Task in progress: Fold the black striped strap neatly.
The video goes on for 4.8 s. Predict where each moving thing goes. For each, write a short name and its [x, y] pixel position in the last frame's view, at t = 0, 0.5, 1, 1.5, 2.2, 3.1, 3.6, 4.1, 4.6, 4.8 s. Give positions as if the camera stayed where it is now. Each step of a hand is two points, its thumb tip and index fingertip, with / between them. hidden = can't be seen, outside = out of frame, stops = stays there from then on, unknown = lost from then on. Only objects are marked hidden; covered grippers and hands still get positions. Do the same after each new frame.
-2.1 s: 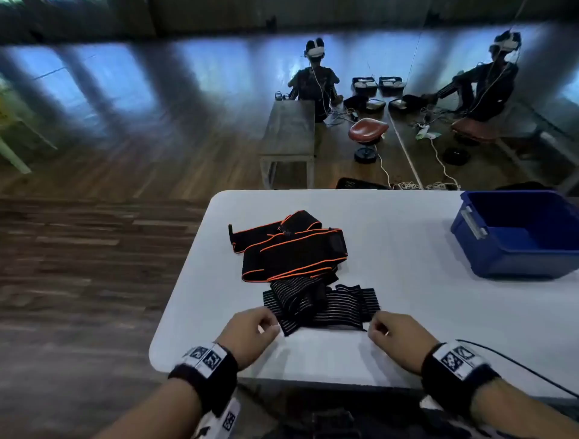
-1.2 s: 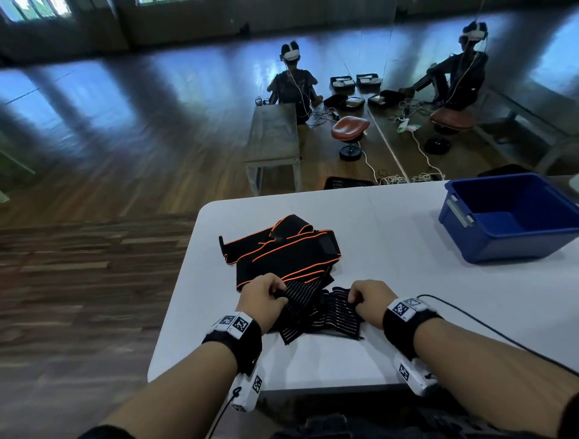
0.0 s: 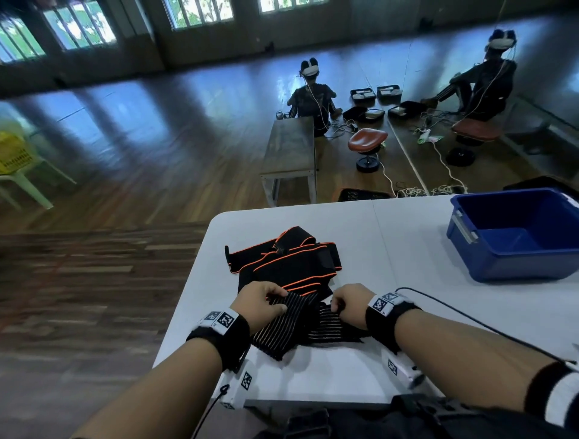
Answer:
black striped strap: [294, 321] [318, 249] [370, 189] [404, 196] [408, 193] [393, 201] [428, 200] [445, 209] stops
left hand: [286, 307]/[287, 295] [288, 232]/[296, 226] [316, 170]/[327, 140] [374, 168]/[379, 146] [378, 164]/[392, 145] [413, 106]/[403, 140] [421, 137]/[425, 114] [433, 134]/[446, 118] [431, 142]/[440, 123] [430, 144]/[439, 126]
right hand: [348, 309]/[335, 316] [351, 195]/[332, 206] [381, 147]/[363, 132] [408, 153]/[406, 145] [415, 147]/[414, 141] [398, 135]/[408, 120] [428, 126]/[455, 121] [444, 162]/[458, 140] [464, 140]/[474, 130] [459, 139]/[470, 134]

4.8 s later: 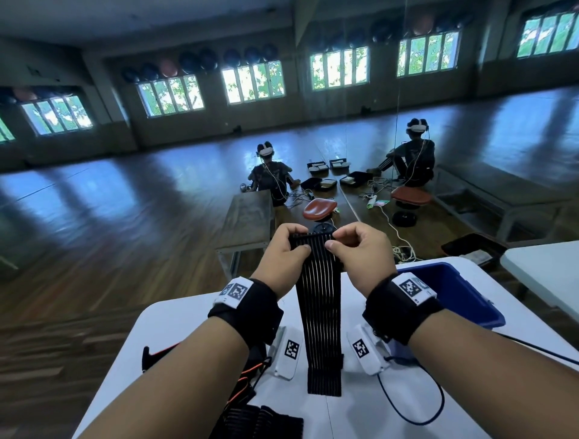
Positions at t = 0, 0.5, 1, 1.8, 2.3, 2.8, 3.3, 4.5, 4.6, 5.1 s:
black striped strap: [320, 312] [314, 308] [310, 307] [315, 301] [331, 384] [326, 381] [324, 382] [331, 397] [332, 399] [328, 391]
left hand: [305, 247]/[308, 232] [295, 229]/[295, 223] [289, 229]/[287, 221] [302, 264]/[299, 237] [308, 314]/[309, 294] [312, 327]/[311, 312] [311, 322]/[306, 310] outside outside outside
right hand: [327, 242]/[333, 239] [319, 244]/[329, 248] [311, 265]/[327, 253] [326, 379]/[315, 355] outside outside outside outside outside outside

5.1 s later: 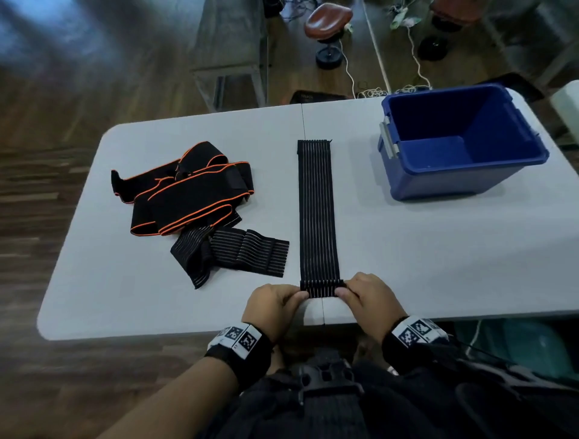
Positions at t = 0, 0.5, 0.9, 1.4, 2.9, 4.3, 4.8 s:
black striped strap: [318, 219] [316, 220] [316, 221] [317, 215] [318, 222] [322, 233] [320, 244]
left hand: [305, 291]/[301, 303] [306, 282]/[296, 298] [308, 285]/[302, 289] [304, 283]/[304, 259] [303, 270]/[304, 270] [310, 272]/[308, 270] [311, 268]/[296, 285]
right hand: [337, 287]/[346, 303] [332, 276]/[347, 294] [329, 283]/[329, 270] [334, 278]/[331, 262] [336, 266]/[339, 277] [341, 272]/[342, 270] [338, 266]/[357, 281]

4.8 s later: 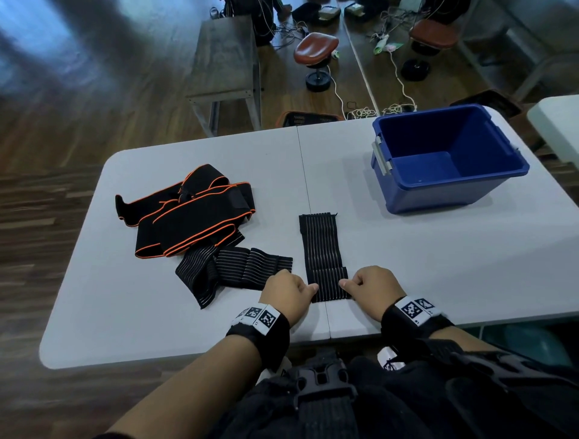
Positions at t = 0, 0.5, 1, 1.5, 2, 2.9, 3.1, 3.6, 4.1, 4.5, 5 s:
black striped strap: [323, 258] [323, 258] [324, 262] [321, 266] [321, 269] [336, 272] [340, 273] [342, 275] [341, 266] [347, 260] [435, 242]
left hand: [315, 283]/[302, 300] [321, 306]/[309, 268] [312, 274]/[304, 294] [314, 272]/[303, 295] [312, 279]/[307, 248] [328, 290]/[324, 263] [326, 306]/[328, 269] [330, 294]/[332, 270] [325, 259]/[314, 250] [326, 256]/[322, 250] [406, 252]/[402, 236]
right hand: [342, 279]/[360, 293] [345, 299]/[341, 269] [344, 266]/[356, 289] [336, 266]/[342, 280] [333, 281]/[329, 259] [346, 284]/[353, 258] [348, 286]/[349, 275] [350, 298]/[348, 265] [347, 260]/[364, 259] [362, 266]/[357, 260] [444, 254]/[442, 243]

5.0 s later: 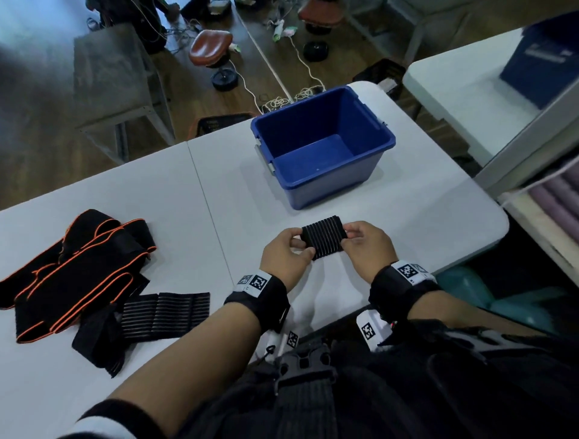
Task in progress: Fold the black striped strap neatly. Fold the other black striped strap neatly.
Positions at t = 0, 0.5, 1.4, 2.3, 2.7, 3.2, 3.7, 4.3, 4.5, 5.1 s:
black striped strap: [324, 237] [327, 225] [317, 227] stops
black striped strap: [113, 303] [113, 303] [113, 303] [113, 324] [112, 322] [108, 320] [107, 316] [26, 311] [4, 314] outside
black striped strap: [149, 318] [149, 318] [154, 311] [186, 316] [176, 317] [167, 317] [165, 313] [142, 314] [127, 311] [170, 325]
left hand: [312, 249]/[306, 233] [300, 251]/[292, 238] [179, 319]/[180, 317] [105, 369]/[101, 350] [99, 360]/[102, 363] [104, 358]/[100, 354] [99, 358]/[100, 349] outside outside outside
right hand: [346, 240]/[343, 229] [345, 225]/[345, 221] [218, 304]/[213, 301] [183, 300]/[179, 303] [142, 294]/[137, 298] [100, 281]/[96, 285] [76, 285]/[68, 291] outside outside outside

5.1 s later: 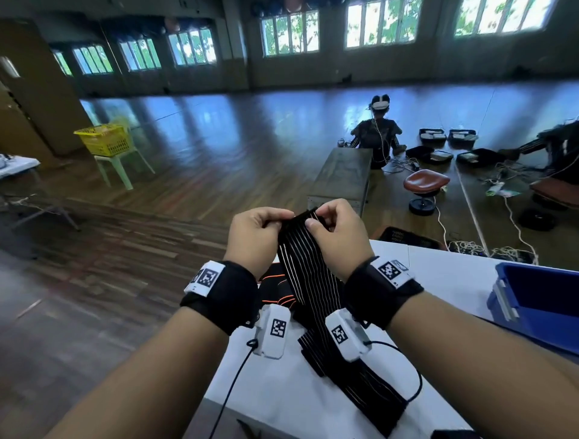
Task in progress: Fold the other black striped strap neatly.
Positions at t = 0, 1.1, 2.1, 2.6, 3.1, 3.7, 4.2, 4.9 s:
black striped strap: [308, 267] [304, 272] [307, 228] [362, 238] [427, 349] [415, 350] [412, 349] [422, 346]
left hand: [275, 227]/[295, 219] [286, 234]/[292, 216] [292, 167]/[297, 139] [350, 172]/[355, 139] [414, 267]/[416, 250] [402, 266]/[399, 268] [404, 266]/[400, 267] [392, 391]/[388, 379]
right hand: [309, 219]/[317, 215] [296, 225]/[306, 216] [308, 222]/[320, 210] [363, 304]/[357, 261] [441, 422]/[446, 394] [437, 429]/[451, 418] [446, 423]/[452, 419] [449, 427]/[458, 427]

